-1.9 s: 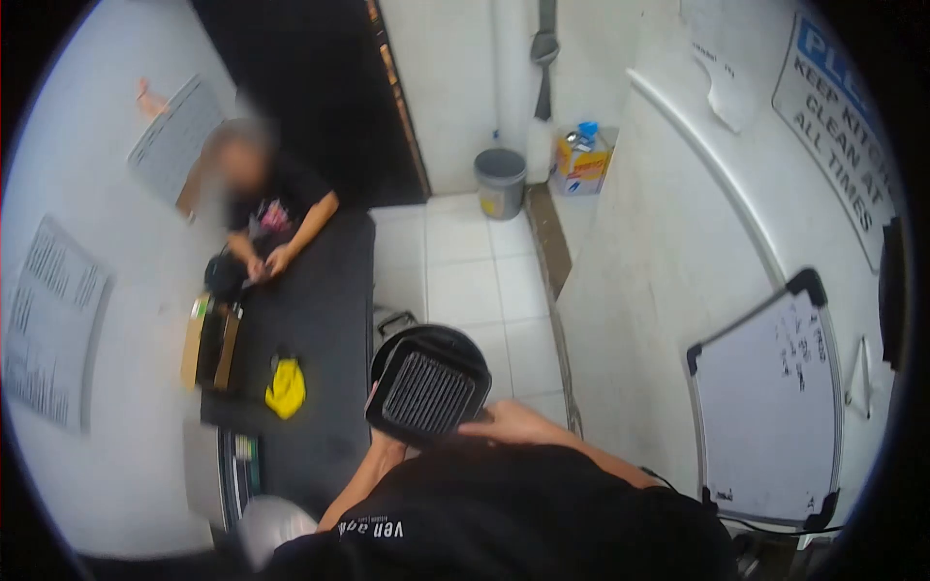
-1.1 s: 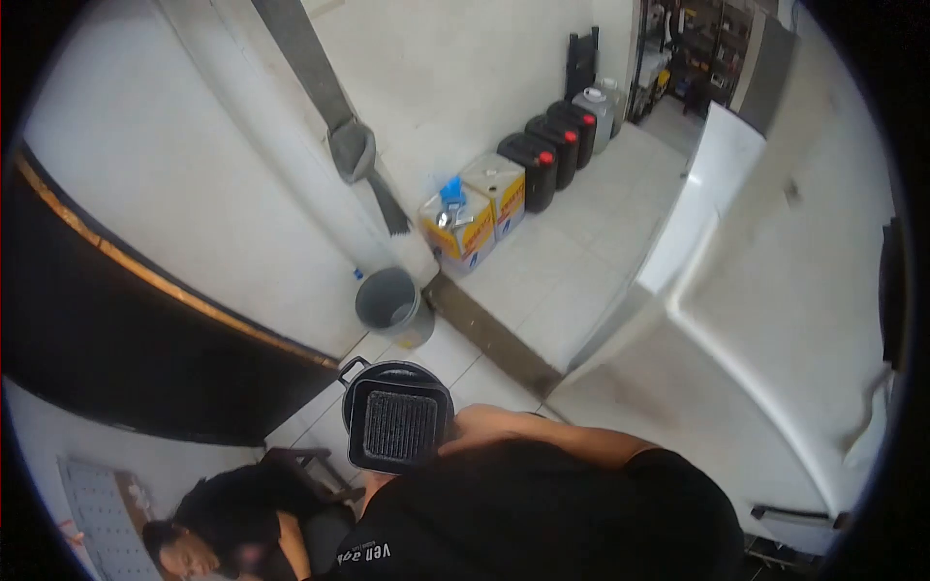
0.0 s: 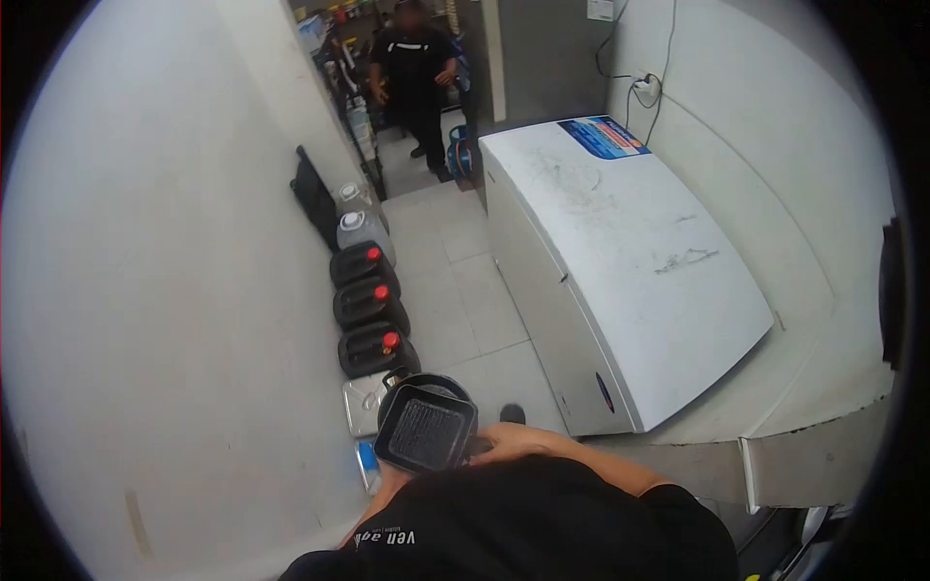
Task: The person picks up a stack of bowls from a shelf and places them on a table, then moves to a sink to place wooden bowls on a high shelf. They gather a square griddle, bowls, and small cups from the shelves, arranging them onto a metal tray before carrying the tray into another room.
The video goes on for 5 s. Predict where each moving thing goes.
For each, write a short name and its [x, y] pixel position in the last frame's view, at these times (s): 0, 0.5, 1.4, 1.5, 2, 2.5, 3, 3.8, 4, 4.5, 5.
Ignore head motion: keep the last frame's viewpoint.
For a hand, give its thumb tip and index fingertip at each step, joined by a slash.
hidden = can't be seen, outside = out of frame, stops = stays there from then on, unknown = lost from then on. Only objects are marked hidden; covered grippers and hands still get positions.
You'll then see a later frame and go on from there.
stack of black cast-iron pans with square griddle: [427, 423] [455, 222] [550, 137] [554, 143] [560, 153] [580, 187] hidden hidden hidden hidden hidden
left hand: [378, 430]/[394, 418] [416, 237]/[432, 231] [545, 139]/[550, 152] [548, 144]/[547, 156] [562, 171]/[554, 145] [545, 470]/[560, 482] [641, 562]/[652, 562] [636, 508]/[633, 497] [640, 513]/[636, 507] [748, 445]/[744, 440] [737, 440]/[728, 430]
right hand: [473, 461]/[474, 439] [491, 263]/[496, 258] [550, 173]/[562, 183] [551, 176]/[562, 186] [571, 205]/[582, 217] [554, 468]/[546, 472] [587, 573]/[580, 575] outside outside [749, 541]/[746, 543] [811, 437]/[808, 439]

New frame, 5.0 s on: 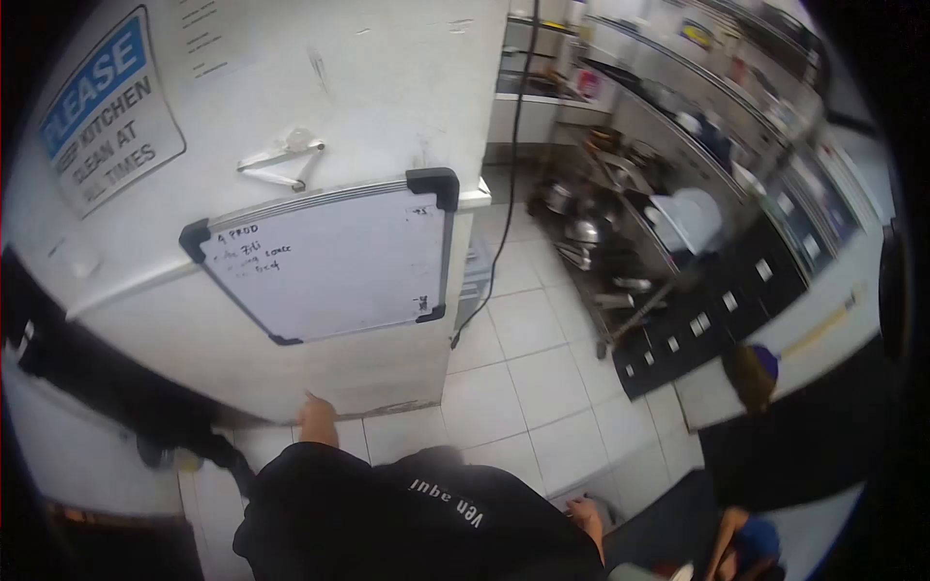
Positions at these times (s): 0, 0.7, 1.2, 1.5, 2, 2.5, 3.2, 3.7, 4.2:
stack of wooden bowls: [604, 141] [604, 141] [604, 141] [604, 141] [604, 141] [598, 133] [596, 123] [583, 125] [599, 188]
left hand: [330, 412]/[317, 392] [501, 349]/[494, 346] [474, 288]/[467, 292] [482, 236]/[478, 242] [510, 168]/[506, 174] [577, 113]/[574, 124] [589, 111]/[593, 123] [580, 108]/[582, 119] [607, 115]/[618, 138]
right hand: [566, 496]/[566, 497] [616, 328]/[614, 332] [614, 276]/[617, 284] [578, 166]/[575, 172] [636, 127]/[633, 132] [625, 128]/[625, 139] [618, 122]/[612, 133] [605, 123]/[601, 132] [605, 151]/[606, 161]

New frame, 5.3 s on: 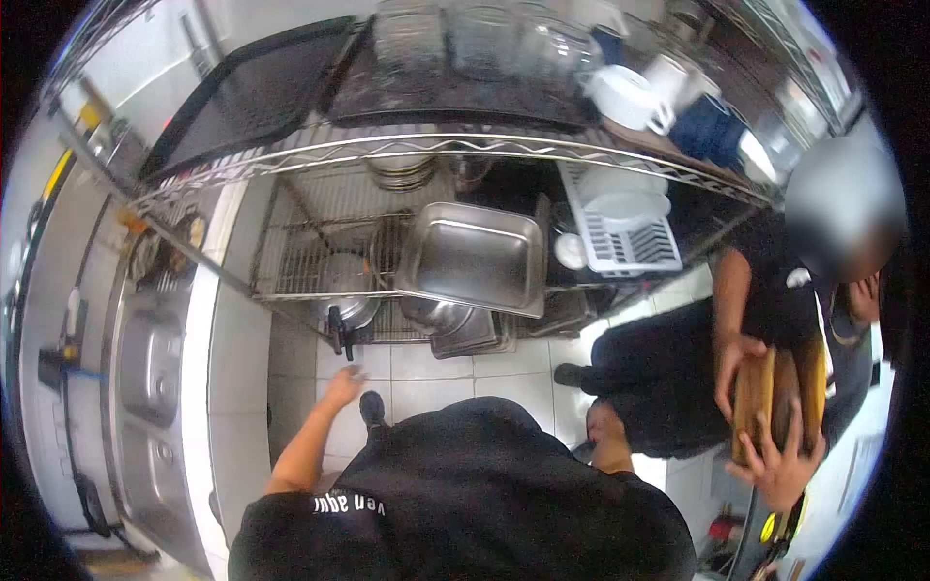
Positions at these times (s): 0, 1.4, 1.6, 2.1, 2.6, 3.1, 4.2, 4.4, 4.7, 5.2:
rectangular steel tray: [474, 259] [474, 259] [474, 259] [445, 226] [441, 227] [358, 240] [311, 243] stops
light blue bowl: hidden hidden hidden hidden hidden hidden [122, 314] [177, 302] [270, 224] [303, 234]
left hand: [362, 376]/[356, 368] [141, 315]/[137, 303] [155, 304]/[156, 296] unknown
right hand: [604, 386]/[601, 392] [355, 280]/[360, 273] [357, 250]/[377, 227] [358, 260]/[370, 239] [376, 252]/[386, 239] [301, 263]/[302, 249] [143, 328]/[148, 290] [201, 295]/[216, 286] [305, 229]/[308, 238] [338, 235]/[343, 249]

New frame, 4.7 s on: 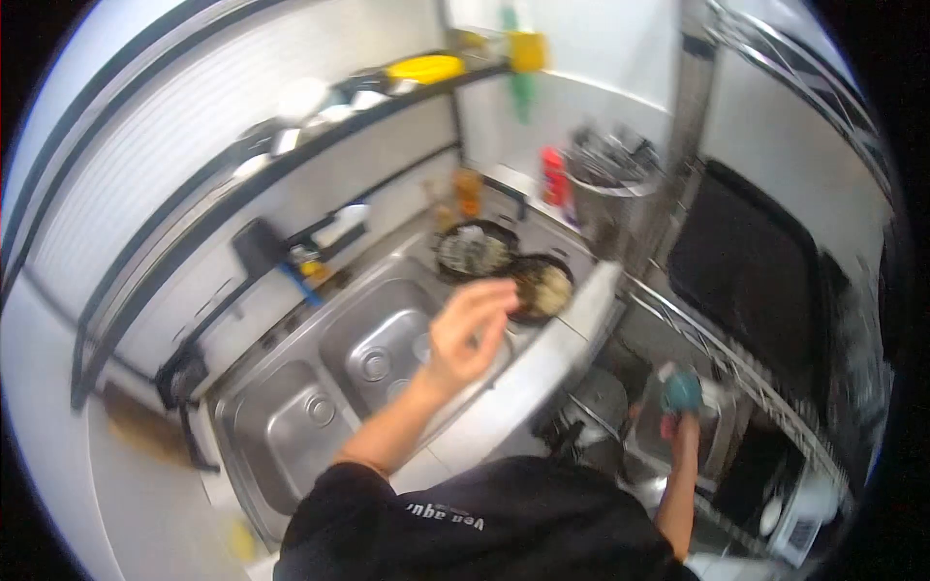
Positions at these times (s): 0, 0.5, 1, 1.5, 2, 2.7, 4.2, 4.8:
white bowl: [301, 99] [306, 97] [308, 91] [230, 90] [576, 409] [677, 393] stops
black bowl: [262, 138] [262, 138] [262, 138] [262, 138] [262, 138] [262, 138] [589, 414] [665, 433]
left hand: [498, 308]/[509, 296] [327, 90]/[284, 56] [324, 96]/[288, 73] [277, 79]/[202, 93] [573, 431]/[575, 376] [255, 82]/[226, 66] [568, 398]/[581, 408] [654, 436]/[652, 425]
right hand: [683, 403]/[673, 406] [676, 405]/[664, 414] [697, 433]/[695, 432] [676, 416]/[670, 412] [593, 412]/[592, 399] [686, 403]/[691, 400] [605, 404]/[604, 395] [678, 432]/[678, 432]

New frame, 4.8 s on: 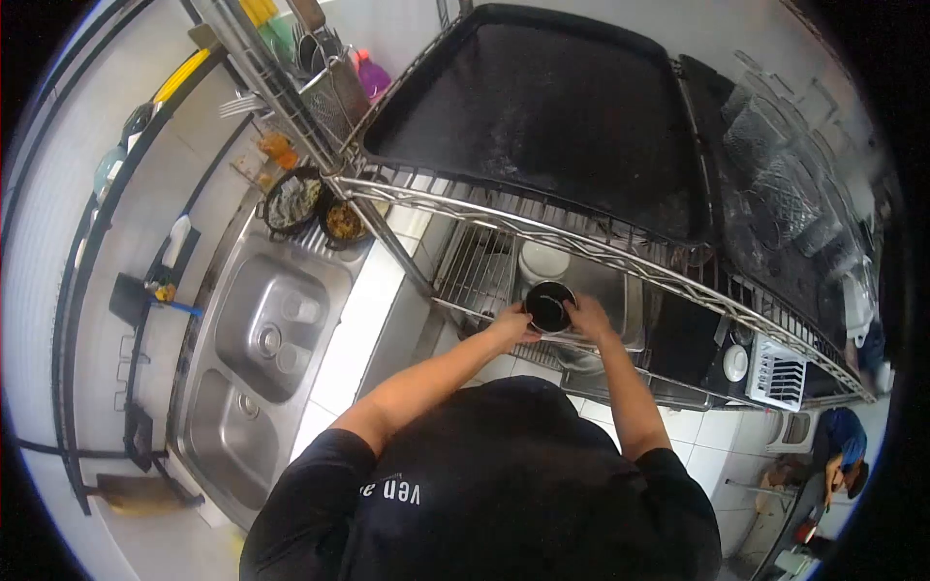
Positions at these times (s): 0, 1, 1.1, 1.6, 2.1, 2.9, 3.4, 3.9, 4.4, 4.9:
light blue bowl: [109, 170] [109, 170] [109, 170] [101, 182] [47, 223] [180, 483] [178, 473] [262, 366] [469, 356] [607, 288]
black bowl: [139, 122] [139, 122] [139, 122] [139, 122] [139, 122] [134, 129] [106, 104] [312, 336] [493, 336] [604, 297]
left hand: [532, 314]/[531, 302] [175, 365]/[164, 347] [167, 389]/[158, 375] [172, 446]/[172, 440] [46, 318]/[21, 315] [176, 480]/[175, 479] [175, 464]/[173, 454] [273, 355]/[276, 338] [459, 329]/[460, 335] [571, 331]/[561, 301]
right hand: [567, 301]/[571, 300] [175, 314]/[163, 263] [103, 273]/[96, 218] [93, 209]/[89, 168] [36, 239]/[42, 203] [119, 162]/[119, 125] [76, 119]/[94, 95] [302, 319]/[309, 306] [484, 344]/[512, 316] [615, 297]/[618, 290]

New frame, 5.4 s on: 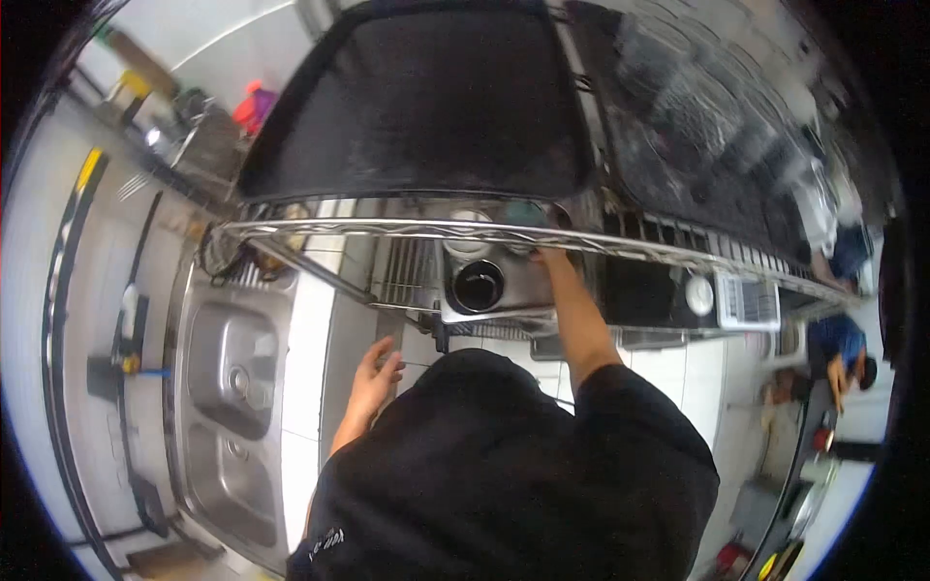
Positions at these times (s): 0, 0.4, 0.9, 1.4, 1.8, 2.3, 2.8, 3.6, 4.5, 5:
small steel cup: [54, 312] [54, 312] [54, 312] [54, 312] [53, 303] [30, 371] [98, 357] [270, 353] [328, 351] [362, 368]
small steel cup: [53, 290] [53, 290] [53, 290] [53, 290] [53, 290] [49, 299] [63, 353] [267, 348] [328, 349] [361, 366]
small steel cup: [80, 198] [80, 198] [80, 198] [80, 198] [80, 198] [80, 198] [80, 198] hidden [147, 278] [362, 359]
left hand: [399, 350]/[393, 336] [412, 337]/[406, 318] [101, 335]/[85, 323] [46, 328]/[37, 332] [53, 329]/[52, 296] [28, 374]/[22, 366] [78, 374]/[84, 347] [90, 204]/[67, 199] [140, 282]/[150, 252] [348, 339]/[353, 320]
right hand: [535, 222]/[540, 220] [524, 235]/[540, 220] [421, 266]/[424, 240] [204, 371]/[201, 362] [81, 380]/[71, 371] [52, 306]/[50, 279] [59, 351]/[51, 336] [265, 346]/[258, 327] [336, 358]/[327, 331] [358, 387]/[347, 338]

